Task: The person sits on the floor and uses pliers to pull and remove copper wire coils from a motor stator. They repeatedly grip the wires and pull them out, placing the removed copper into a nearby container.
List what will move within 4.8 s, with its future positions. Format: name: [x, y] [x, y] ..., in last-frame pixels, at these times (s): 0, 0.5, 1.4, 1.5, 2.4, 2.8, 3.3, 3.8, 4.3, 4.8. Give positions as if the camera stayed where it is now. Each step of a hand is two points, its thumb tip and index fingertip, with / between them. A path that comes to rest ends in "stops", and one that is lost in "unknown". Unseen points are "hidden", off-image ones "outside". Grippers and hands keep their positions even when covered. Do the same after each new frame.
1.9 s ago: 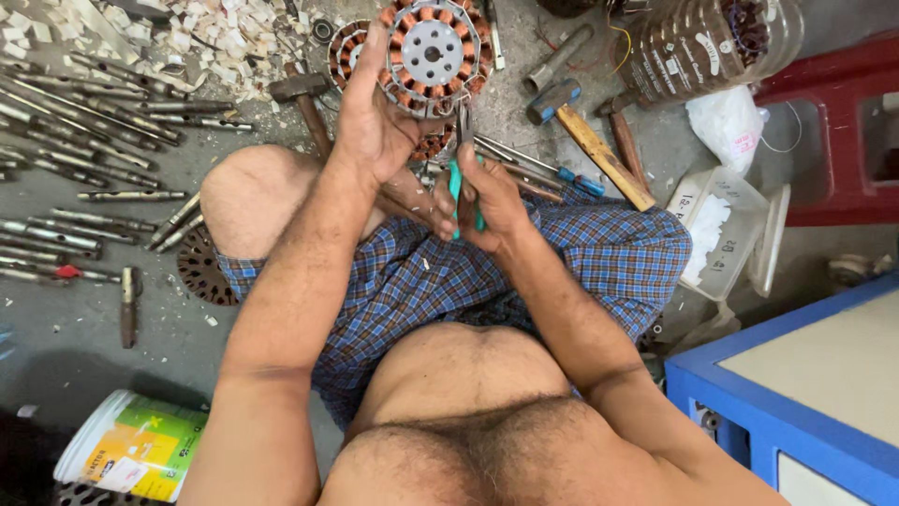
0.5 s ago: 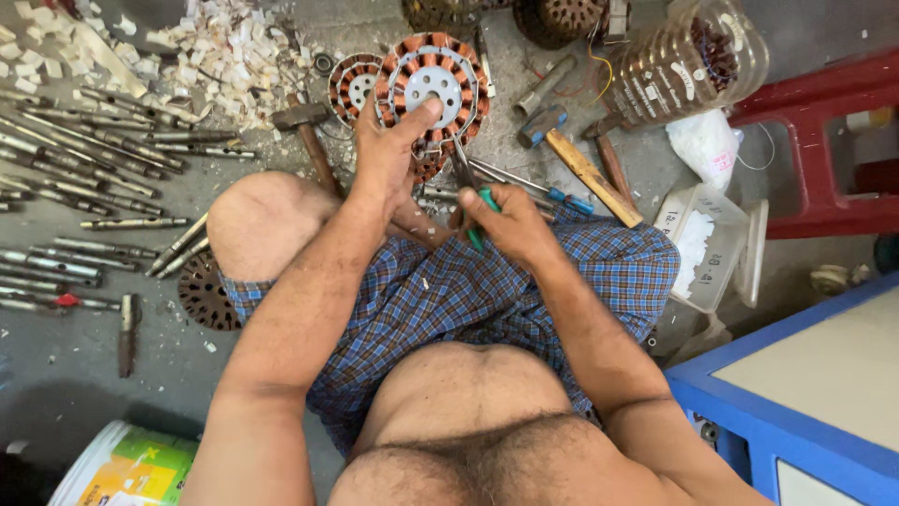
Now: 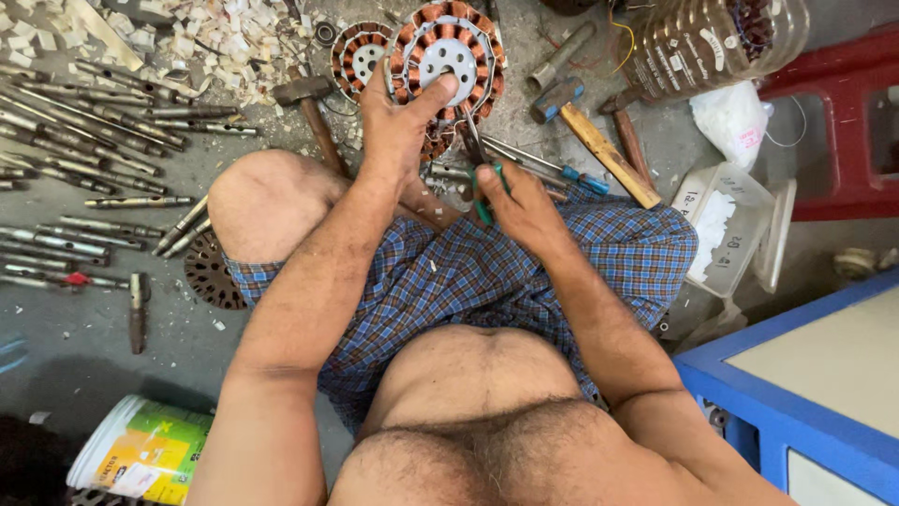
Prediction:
copper-wound motor stator: [445, 67] [457, 88] [421, 57] [424, 58] [449, 72] [454, 78] [461, 82] [455, 62] [427, 62] [439, 71]
green-handled pliers: [480, 164] [471, 189] [468, 202] [483, 184] [477, 163] [478, 170] [481, 189] [467, 157] [492, 171] [487, 166]
left hand: [449, 84]/[424, 49] [454, 101]/[439, 59] [424, 75]/[390, 41] [425, 74]/[391, 39] [450, 88]/[409, 51] [450, 93]/[405, 56] [452, 109]/[437, 68] [438, 79]/[423, 57] [427, 76]/[374, 67] [438, 78]/[379, 66]
right hand: [480, 170]/[484, 187] [482, 180]/[478, 226] [463, 221]/[448, 224] [473, 207]/[468, 204] [469, 168]/[471, 201] [484, 178]/[466, 212] [496, 193]/[476, 232] [464, 165]/[460, 177] [489, 188]/[482, 195] [477, 180]/[481, 196]

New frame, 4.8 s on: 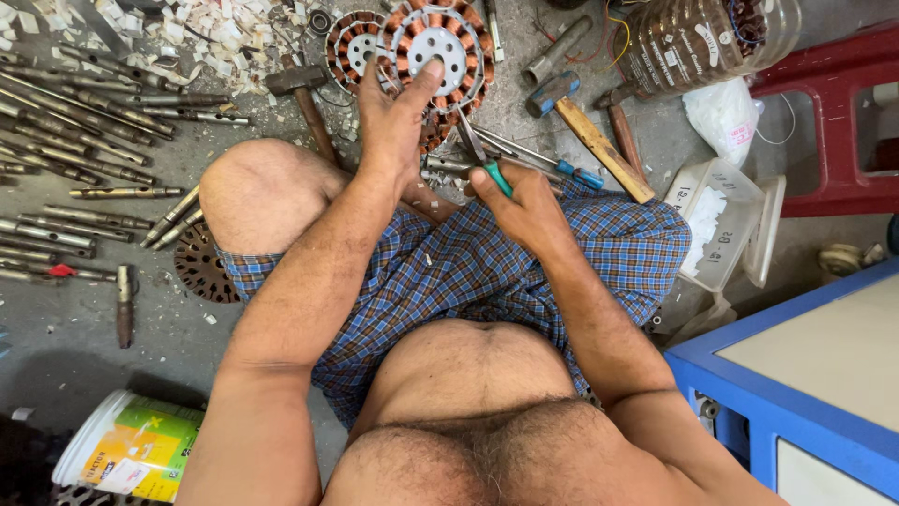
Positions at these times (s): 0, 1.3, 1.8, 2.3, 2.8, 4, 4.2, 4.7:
copper-wound motor stator: [435, 60] [459, 51] [419, 49] [428, 50] [437, 49] [446, 53] [431, 56] [435, 61]
green-handled pliers: [485, 160] [474, 146] [486, 175] [494, 166] [487, 152] [466, 150] [448, 176] [488, 167]
left hand: [436, 68]/[373, 53] [439, 75]/[430, 40] [421, 68]/[358, 49] [431, 71]/[363, 43] [439, 76]/[374, 52] [435, 78]/[414, 42] [432, 71]/[394, 42] [433, 71]/[410, 43]
right hand: [474, 175]/[477, 191] [478, 141]/[457, 179] [476, 198]/[478, 197] [485, 187]/[491, 194] [478, 167]/[475, 193] [465, 151]/[454, 185] [451, 193]/[438, 208] [478, 181]/[490, 193]

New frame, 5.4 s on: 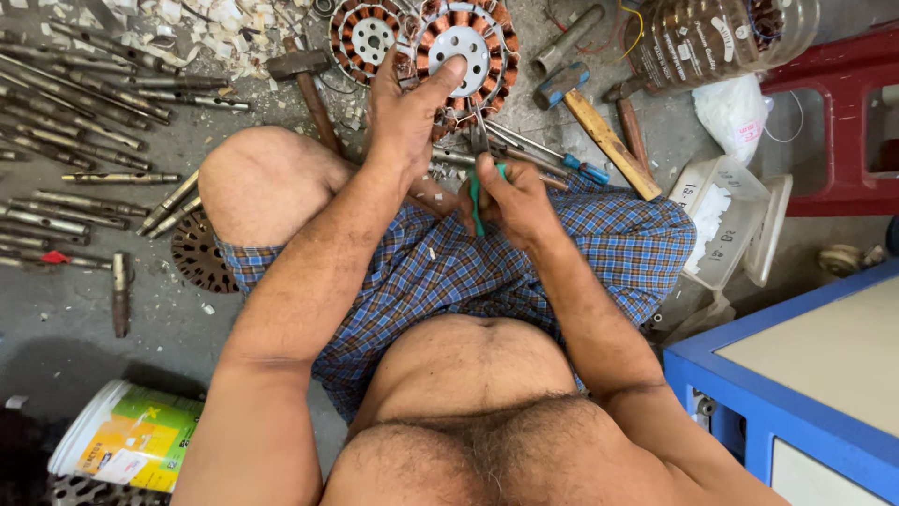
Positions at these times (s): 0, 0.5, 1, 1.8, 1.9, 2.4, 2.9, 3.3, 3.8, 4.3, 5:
copper-wound motor stator: [458, 60] [481, 81] [465, 52] [438, 50] [439, 49] [441, 48] [451, 54] [458, 62] [480, 86] [447, 59] [446, 59]
green-handled pliers: [482, 155] [493, 193] [478, 153] [491, 168] [492, 167] [492, 166] [488, 155] [484, 155] [491, 202] [457, 172] [496, 166]
left hand: [457, 69]/[425, 38] [471, 89]/[428, 79] [452, 71]/[430, 41] [441, 66]/[372, 44] [443, 67]/[373, 43] [443, 66]/[375, 43] [452, 74]/[394, 40] [461, 77]/[425, 39] [462, 101]/[420, 68] [440, 72]/[401, 34] [449, 79]/[378, 28]
right hand: [486, 160]/[475, 200] [525, 180]/[511, 229] [475, 153]/[461, 192] [480, 188]/[486, 200] [480, 189]/[488, 197] [479, 184]/[489, 200] [473, 168]/[494, 188] [475, 160]/[488, 190] [507, 184]/[490, 235] [451, 186]/[441, 209] [488, 187]/[504, 196]

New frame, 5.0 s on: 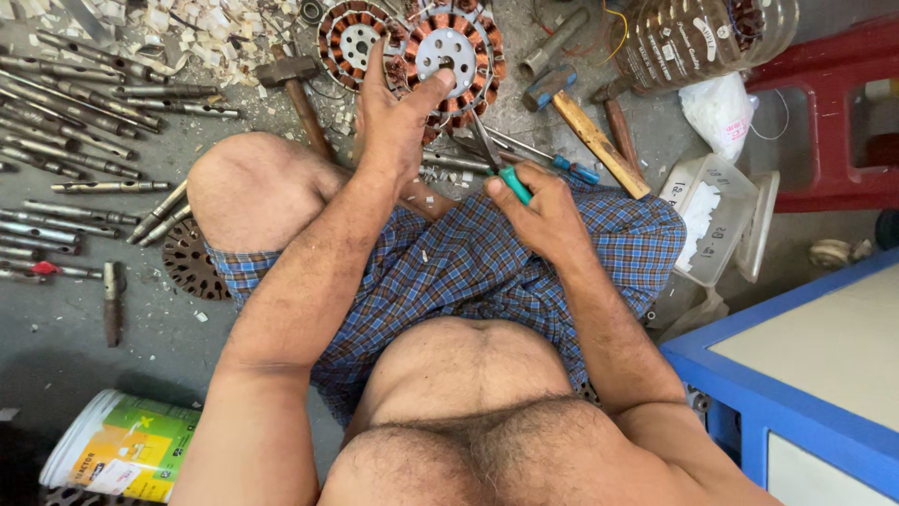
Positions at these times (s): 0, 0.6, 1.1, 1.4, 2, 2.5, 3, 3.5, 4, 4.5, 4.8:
copper-wound motor stator: [445, 62] [459, 78] [455, 74] [453, 55] [432, 52] [434, 53] [451, 62] [460, 76] [471, 77] [439, 57] [431, 51]
green-handled pliers: [497, 164] [490, 164] [478, 177] [465, 160] [489, 173] [500, 170] [496, 164] [491, 170] [490, 185] [463, 181] [502, 175]
left hand: [449, 81]/[379, 35] [462, 98]/[404, 46] [448, 85]/[411, 35] [446, 73]/[429, 44] [437, 70]/[403, 29] [441, 74]/[391, 27] [458, 85]/[395, 36] [460, 92]/[403, 38] [462, 99]/[439, 40] [441, 72]/[414, 40] [433, 72]/[382, 37]
right hand: [489, 185]/[506, 194] [487, 169]/[481, 201] [497, 180]/[492, 222] [473, 159]/[468, 198] [490, 185]/[477, 189] [493, 187]/[498, 197] [488, 174]/[484, 192] [496, 165]/[492, 204] [504, 191]/[492, 219] [474, 198]/[455, 218] [492, 195]/[490, 191]

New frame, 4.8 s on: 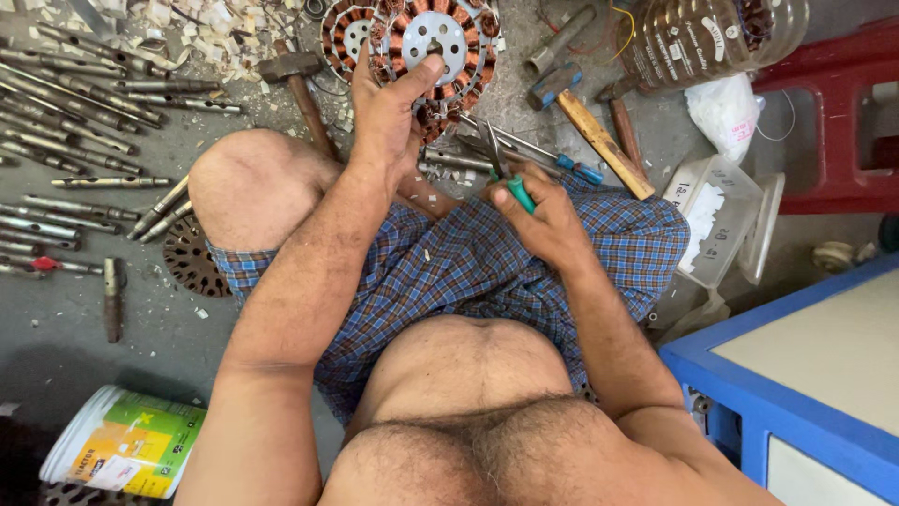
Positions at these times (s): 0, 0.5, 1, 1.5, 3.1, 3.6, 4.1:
copper-wound motor stator: [433, 48] [475, 59] [486, 74] [465, 74] [469, 175] [531, 220] [542, 223]
green-handled pliers: [503, 174] [509, 164] [505, 177] [496, 171] [517, 149] [577, 200] [586, 206]
left hand: [434, 69]/[383, 33] [471, 79]/[416, 36] [476, 92]/[439, 31] [462, 89]/[423, 32] unknown
right hand: [493, 195]/[491, 191] [508, 177]/[509, 203] [518, 174]/[513, 211] [491, 183]/[498, 215] [506, 165]/[499, 151] [565, 217]/[558, 202] [578, 222]/[563, 203]

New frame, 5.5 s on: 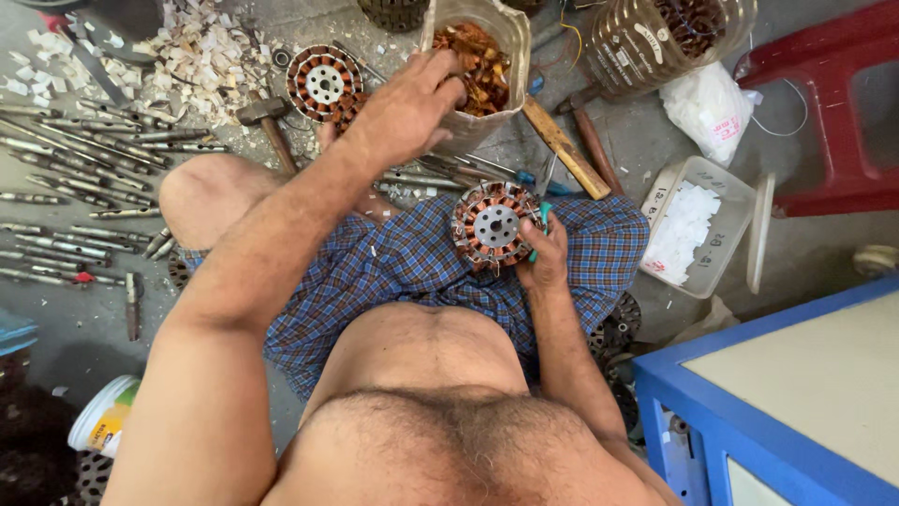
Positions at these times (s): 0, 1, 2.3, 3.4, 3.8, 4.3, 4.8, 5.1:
copper-wound motor stator: [496, 225] [350, 112] [350, 112] [338, 114] [357, 120] [361, 128] [321, 113] [322, 107]
green-handled pliers: [541, 204] [439, 183] [431, 191] [439, 181] [421, 226] [439, 247] [539, 77] [547, 117]
ribbed plastic container of copper scrap: [471, 73] [439, 73] stops
small copper wire coil: hidden hidden hidden hidden [412, 175] [446, 184] [504, 43] hidden
left hand: [448, 134]/[456, 87] [259, 77]/[365, 64] [303, 102]/[358, 88] [307, 127]/[348, 74] [297, 121]/[370, 81] [290, 89]/[386, 76] [233, 77]/[326, 54] [243, 70]/[323, 54]
right hand: [526, 223]/[525, 202] [434, 210]/[448, 189] [415, 205]/[436, 189] [426, 196]/[444, 210] [451, 220]/[431, 250] [472, 225]/[447, 265] [544, 115]/[553, 107] [555, 137]/[572, 138]

